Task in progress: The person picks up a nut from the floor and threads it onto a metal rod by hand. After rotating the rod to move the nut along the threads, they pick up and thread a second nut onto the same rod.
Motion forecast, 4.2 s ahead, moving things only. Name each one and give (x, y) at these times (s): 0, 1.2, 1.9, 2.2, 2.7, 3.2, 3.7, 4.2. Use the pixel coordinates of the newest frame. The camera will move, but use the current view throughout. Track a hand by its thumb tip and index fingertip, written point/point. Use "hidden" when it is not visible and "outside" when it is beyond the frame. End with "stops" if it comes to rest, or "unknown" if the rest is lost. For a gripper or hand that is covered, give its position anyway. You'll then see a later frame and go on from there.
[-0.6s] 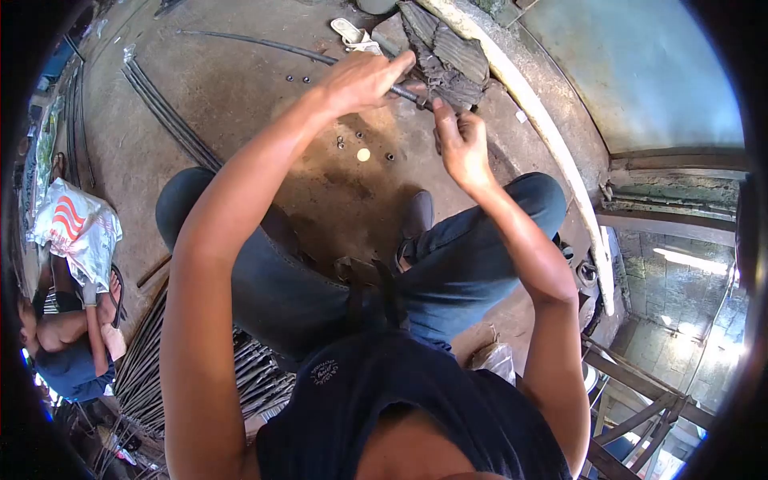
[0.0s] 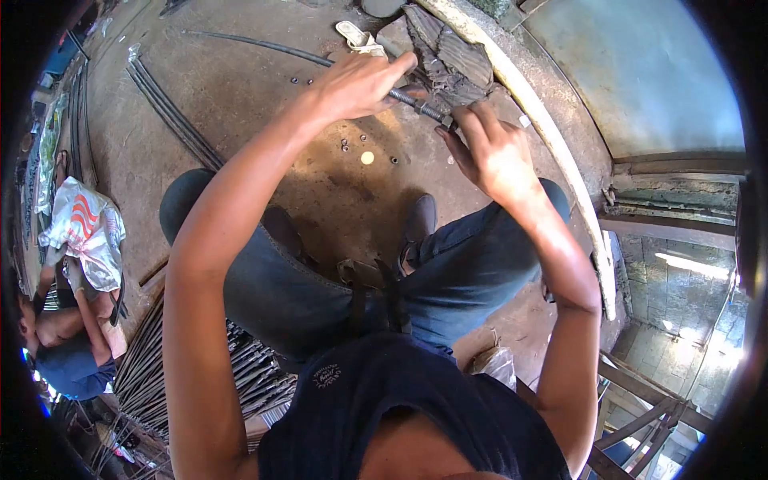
long dark metal rod: (336, 65) (336, 79) (335, 66) (334, 46) (322, 23) (313, 15) (365, 38) (363, 59)
dark metal nut: (420, 108) (423, 124) (424, 109) (420, 76) (416, 50) (410, 32) (444, 68) (423, 95)
dark metal nut: (448, 121) (449, 140) (452, 122) (454, 110) (459, 83) (464, 44) hidden hidden
left hand: (387, 93)/(405, 60) (399, 107)/(402, 85) (397, 90)/(402, 70) (391, 61)/(398, 31) (379, 46)/(396, 10) (373, 32)/outside (417, 58)/(429, 27) (401, 86)/(419, 54)
right hand: (448, 134)/(459, 114) (440, 148)/(456, 134) (446, 125)/(450, 120) (453, 89)/(441, 109) (438, 50)/(457, 56) (419, 55)/(451, 40) (481, 67)/(476, 79) (467, 94)/(451, 113)

